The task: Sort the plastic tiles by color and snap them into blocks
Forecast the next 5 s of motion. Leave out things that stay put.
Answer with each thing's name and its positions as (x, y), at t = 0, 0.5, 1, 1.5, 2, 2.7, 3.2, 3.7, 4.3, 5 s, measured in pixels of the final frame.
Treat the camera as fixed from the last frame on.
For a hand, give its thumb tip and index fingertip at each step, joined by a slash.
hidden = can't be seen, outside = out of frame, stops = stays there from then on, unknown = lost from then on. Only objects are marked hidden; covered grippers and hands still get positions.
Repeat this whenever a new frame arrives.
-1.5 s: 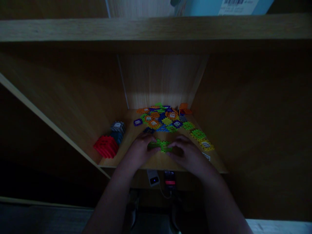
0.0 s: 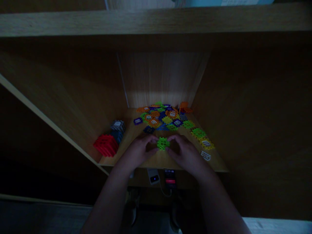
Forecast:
green square tile: (197, 133) (197, 133) (197, 133) (197, 133) (189, 134) (179, 135) (177, 131) (164, 142) hidden hidden
right hand: (168, 148)/(168, 143) (169, 150)/(167, 141) (167, 149)/(166, 141) (171, 142)/(172, 137) (186, 139)/(190, 137) (179, 139)/(182, 135) (178, 137)/(181, 129) (168, 148)/(167, 136) stops

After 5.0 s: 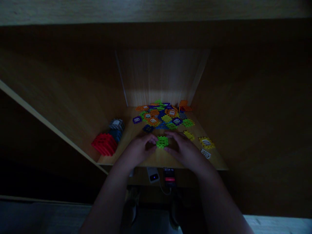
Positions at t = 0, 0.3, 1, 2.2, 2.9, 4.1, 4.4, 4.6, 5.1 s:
green square tile: (171, 125) (171, 125) (171, 125) (171, 125) (171, 125) (173, 133) (174, 136) (173, 134) (174, 131)
purple tile with white window: (177, 121) (177, 121) (177, 121) (177, 121) (177, 121) (178, 127) (178, 129) stops
right hand: (166, 147)/(164, 135) (166, 147)/(164, 134) (166, 149)/(163, 135) (166, 150)/(163, 136) (167, 150)/(165, 136) (175, 137)/(175, 133) (177, 136)/(176, 134) (172, 137)/(175, 130) (175, 135)/(178, 130)

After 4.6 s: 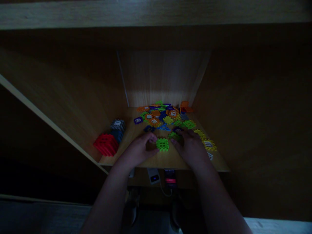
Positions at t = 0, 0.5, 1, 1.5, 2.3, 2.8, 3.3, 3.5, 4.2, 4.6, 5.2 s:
green square tile: (174, 135) (175, 132) (180, 131) (180, 131) (174, 139) (171, 140) (174, 141) (171, 137) (162, 142) hidden hidden
right hand: (173, 138)/(176, 131) (176, 135)/(179, 131) (184, 134)/(183, 134) (185, 135)/(184, 136) (178, 136)/(178, 131) (178, 144)/(172, 138) (178, 146)/(177, 140) (175, 143)/(175, 136) (168, 148)/(167, 138) stops

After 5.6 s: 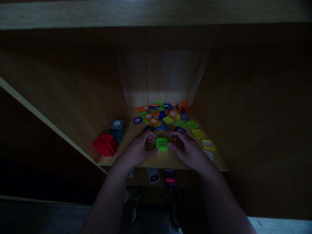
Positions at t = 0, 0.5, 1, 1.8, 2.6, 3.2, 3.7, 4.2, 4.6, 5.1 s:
purple tile with white window: (180, 130) (175, 129) (173, 130) (169, 130) (168, 128) stops
green square tile: (180, 124) (180, 124) (180, 124) (179, 126) (178, 131) (177, 137) (175, 136) (163, 139) (162, 141) hidden
right hand: (170, 144)/(169, 135) (172, 139)/(170, 133) (175, 138)/(173, 130) (172, 138)/(171, 129) (178, 137)/(179, 134) (179, 140)/(175, 137) (173, 140)/(177, 134) (166, 145)/(168, 135) (165, 147)/(166, 135) (164, 147)/(165, 136)

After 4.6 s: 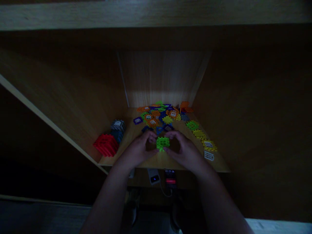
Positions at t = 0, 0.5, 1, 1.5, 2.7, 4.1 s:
green square tile: (193, 125) (193, 125) (193, 125) (192, 125) (176, 135) (163, 141)
right hand: (165, 148)/(166, 135) (165, 148)/(165, 136) (168, 142)/(169, 133) (175, 136)/(184, 130) (176, 140)/(178, 134) (168, 147)/(168, 137)

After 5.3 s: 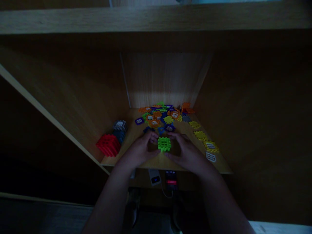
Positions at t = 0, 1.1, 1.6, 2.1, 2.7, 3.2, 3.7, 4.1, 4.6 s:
right hand: (167, 152)/(167, 134) (167, 153)/(167, 134) (174, 152)/(168, 134) (172, 150)/(167, 134) (174, 152)/(168, 134) (169, 153)/(167, 133) (170, 153)/(167, 133) (168, 151)/(168, 133) (155, 122)/(148, 120)

